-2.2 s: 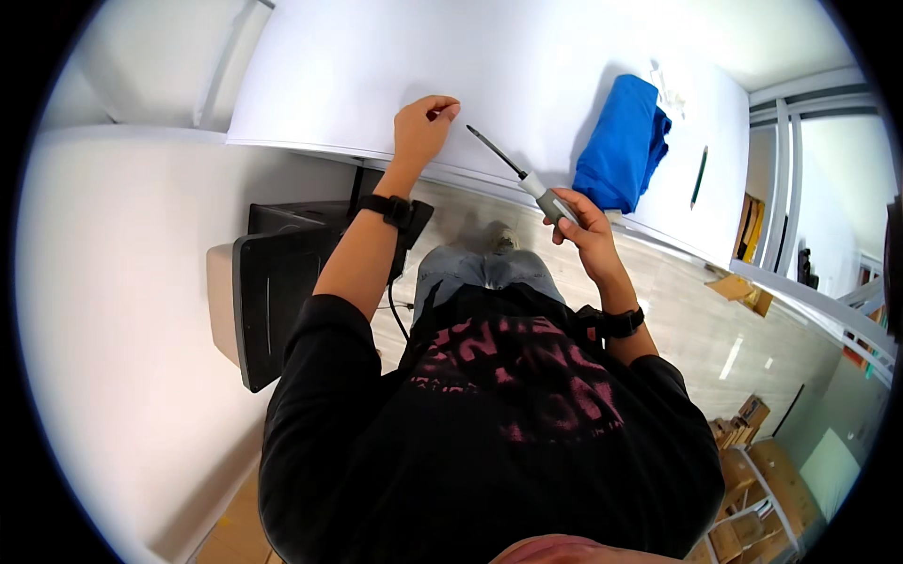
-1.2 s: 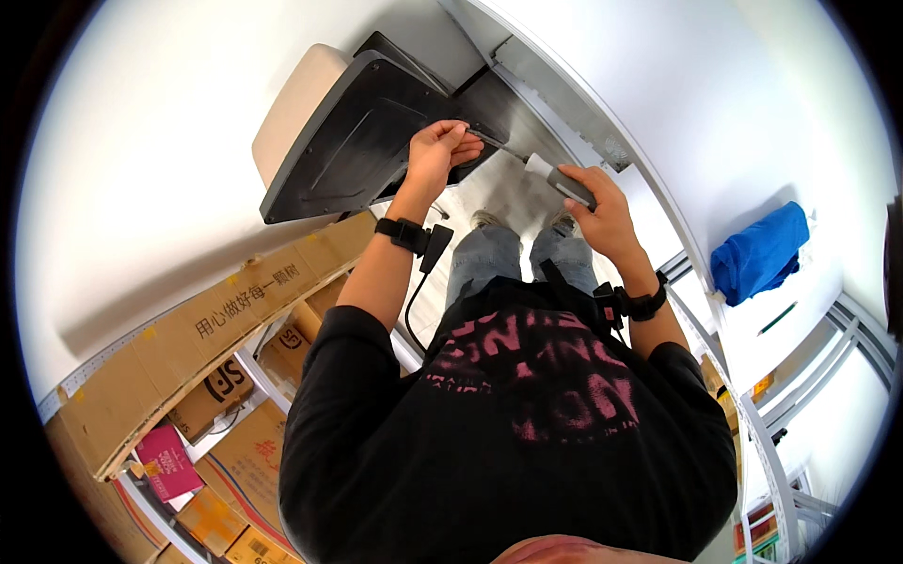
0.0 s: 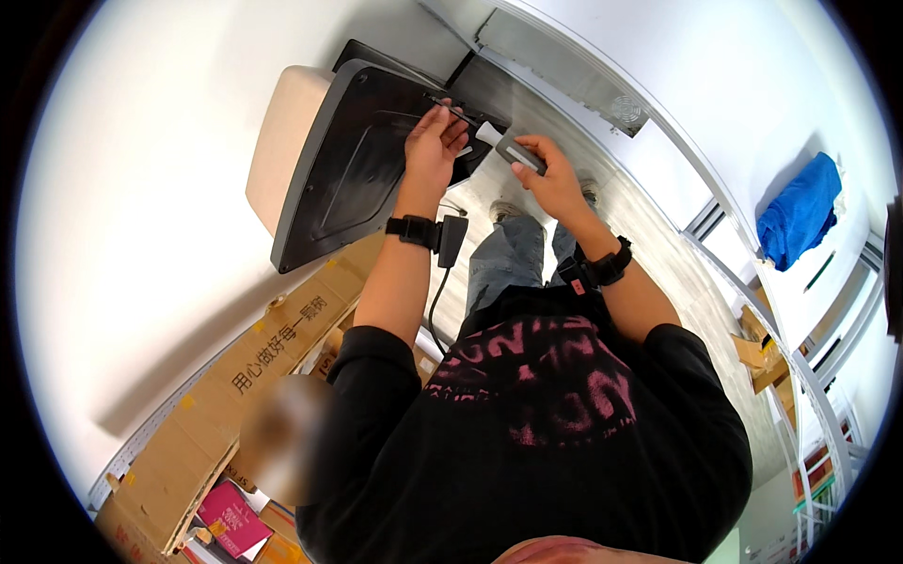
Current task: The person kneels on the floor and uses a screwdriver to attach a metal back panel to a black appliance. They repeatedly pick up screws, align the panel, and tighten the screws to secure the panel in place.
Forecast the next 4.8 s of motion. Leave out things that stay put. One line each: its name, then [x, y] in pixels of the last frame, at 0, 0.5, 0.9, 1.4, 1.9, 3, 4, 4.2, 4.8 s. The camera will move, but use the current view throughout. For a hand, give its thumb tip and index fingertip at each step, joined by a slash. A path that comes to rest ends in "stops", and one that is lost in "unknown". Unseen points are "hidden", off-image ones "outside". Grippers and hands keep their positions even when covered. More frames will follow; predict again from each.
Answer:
screwdriver with grey and white handle: [487, 133] [488, 128] [486, 125] [487, 124] [486, 123] [484, 128] [477, 131] [476, 131] [524, 150]
left hand: [443, 111]/[447, 102] [421, 85]/[429, 57] [398, 77]/[396, 79] [397, 77]/[397, 79] [400, 77]/[398, 78] stops
right hand: [515, 167]/[517, 145] [519, 159]/[525, 134] [518, 159]/[533, 136] [523, 147]/[539, 128] [522, 146]/[539, 124] [517, 149]/[538, 132] [503, 157]/[511, 146] [504, 159]/[507, 154] [566, 168]/[553, 184]

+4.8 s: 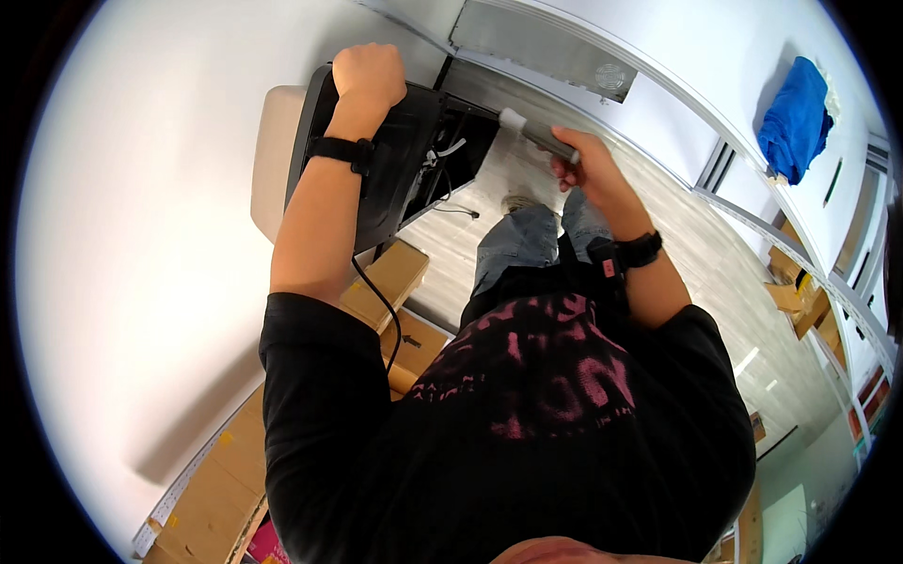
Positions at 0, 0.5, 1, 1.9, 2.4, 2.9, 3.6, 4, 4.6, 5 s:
screwdriver with grey and white handle: [512, 121] [594, 146] [557, 158] [522, 120] [541, 132] stops
left hand: [382, 77]/[381, 79] [431, 68]/[426, 63] [542, 172]/[541, 167] [526, 122]/[529, 122] [545, 131]/[547, 135] stops
right hand: [557, 128]/[548, 149] [622, 186]/[606, 168] [577, 182]/[564, 170] [560, 128]/[554, 122] [614, 90]/[618, 86] [604, 84]/[610, 76] [621, 85]/[624, 80] [629, 103]/[629, 103] [614, 108]/[617, 104] [612, 104]/[614, 101]

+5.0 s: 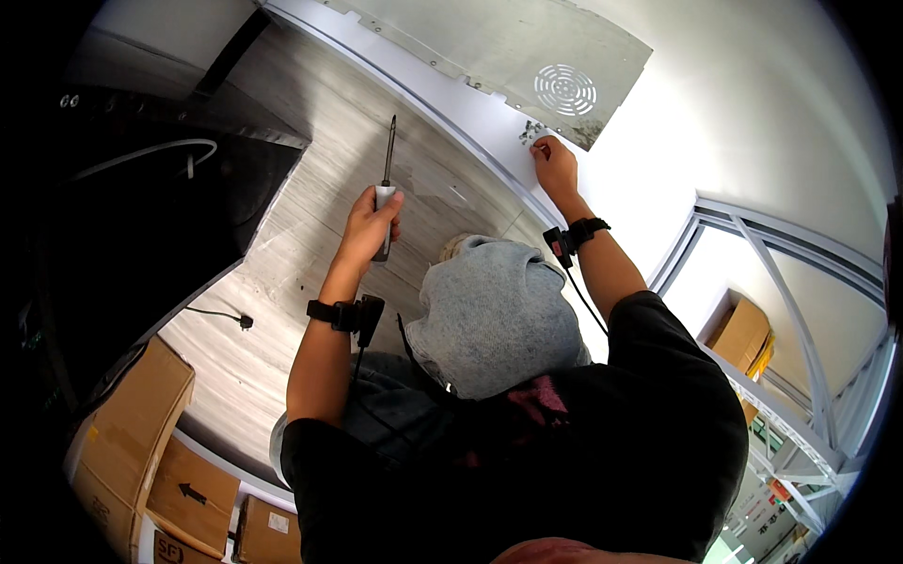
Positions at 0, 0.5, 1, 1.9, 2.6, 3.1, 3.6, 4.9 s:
screwdriver with grey and white handle: [385, 190] [387, 193] [389, 194] [390, 197] [391, 195] [398, 190] [370, 159] [400, 129]
grey metal back panel with vent: [490, 44] [490, 44] [490, 44] [490, 44] [490, 44] [490, 44] [465, 12] outside
small silver screw: hidden hidden hidden [533, 130] [545, 134] [573, 144] hidden hidden
left hand: [400, 193]/[396, 203] [402, 196]/[398, 204] [405, 198]/[401, 205] [407, 202]/[402, 208] [408, 201]/[403, 207] [413, 195]/[408, 200] [385, 163]/[383, 172] [425, 139]/[416, 124]
right hand: [534, 149]/[538, 145] [538, 144]/[542, 139] [535, 141]/[539, 135] [531, 135]/[535, 128] [541, 137]/[541, 136] [578, 153]/[573, 147] [611, 86]/[616, 90] unknown

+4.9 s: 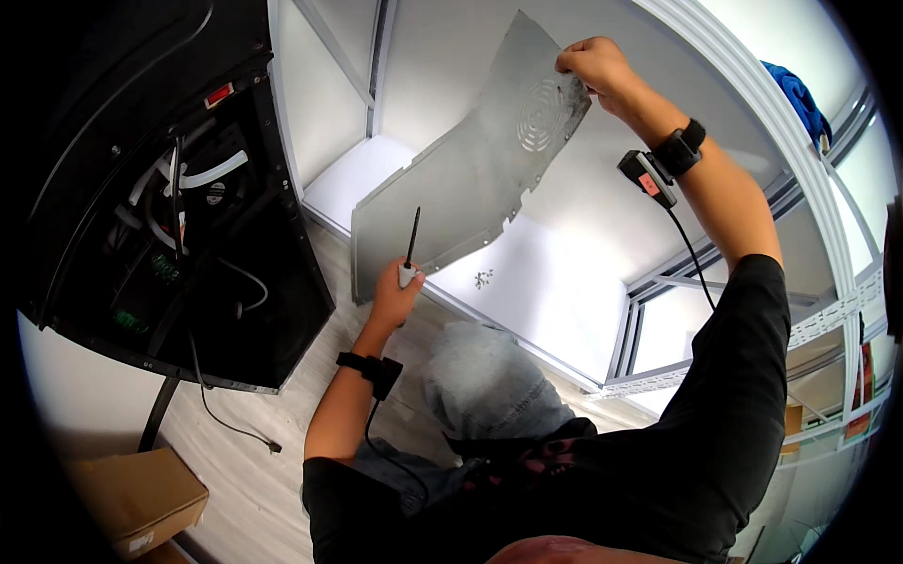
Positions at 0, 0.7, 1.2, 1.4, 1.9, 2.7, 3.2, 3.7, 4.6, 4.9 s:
screwdriver with grey and white handle: [406, 271] [376, 259] [343, 251] [309, 256] [263, 281] [205, 359] [201, 368] [205, 364] [215, 370] [135, 432]
grey metal back panel with vent: [466, 180] [477, 186] [440, 178] [415, 175] [351, 202] [281, 265] [270, 276] [277, 273] [321, 231] [326, 241]
black power cord with plug: [198, 369] [198, 369] [198, 369] [198, 369] [198, 369] [198, 369] [198, 369] [198, 369] [193, 385] [129, 383]
left hand: [421, 273]/[414, 268] [395, 260]/[392, 255] [369, 248]/[353, 234] [342, 245]/[304, 224] [281, 256]/[269, 258] [210, 327]/[211, 332] [203, 336]/[207, 338] [211, 335]/[207, 333] [220, 350]/[218, 355] [137, 390]/[145, 396]
right hand: [556, 64]/[557, 67] [550, 74]/[552, 64] [561, 61]/[559, 47] [549, 56]/[551, 46] [489, 27]/[489, 17] [499, 76]/[489, 64] [436, 137]/[424, 134] [402, 134]/[389, 118] [419, 112]/[407, 110] [411, 124]/[398, 119]

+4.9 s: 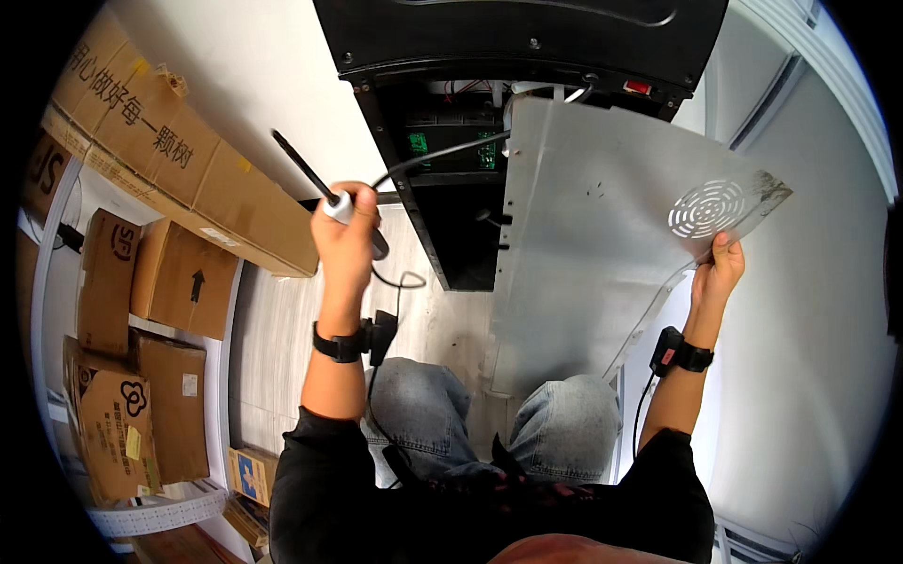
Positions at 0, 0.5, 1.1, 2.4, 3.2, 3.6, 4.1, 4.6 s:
screwdriver with grey and white handle: [337, 206] [281, 167] [330, 219] [379, 207] [370, 206] [428, 155] [488, 129] [478, 124]
grey metal back panel with vent: [593, 247] [551, 244] [534, 237] [511, 235] [516, 230] [530, 232] [540, 232] [539, 228]
black power cord with plug: [378, 183] [335, 140] [377, 211] [482, 196] stops
left hand: [372, 190]/[373, 198] [323, 142]/[326, 153] [365, 209]/[368, 218] [406, 188]/[407, 198] [395, 184]/[392, 194] [442, 139]/[436, 117] [494, 137]/[527, 67] [494, 129]/[520, 59]
right hand: [723, 234]/[717, 220] [668, 204]/[663, 195] [647, 190]/[642, 182] [634, 181]/[628, 175] [626, 178]/[625, 193] [624, 176]/[638, 212] [619, 177]/[636, 213] [636, 182]/[645, 185]

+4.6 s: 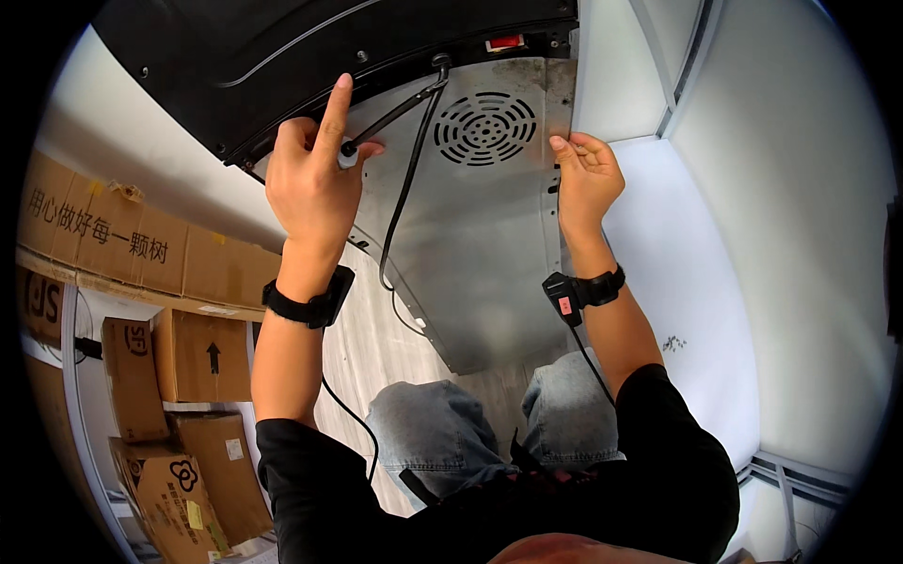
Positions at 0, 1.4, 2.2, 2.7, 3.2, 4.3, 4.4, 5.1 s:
screwdriver with grey and white handle: [347, 152] [333, 162] [329, 159] [329, 160] [329, 158] stops
grey metal back panel with vent: [454, 223] [475, 205] [480, 207] [485, 207] [482, 206] [474, 203] stops
right hand: [556, 137]/[570, 136] [560, 58]/[569, 55] [554, 59]/[570, 55] [556, 60]/[569, 56] [578, 65]/[589, 53] [557, 100]/[560, 98] [556, 100]/[560, 100] [555, 97]/[569, 111]

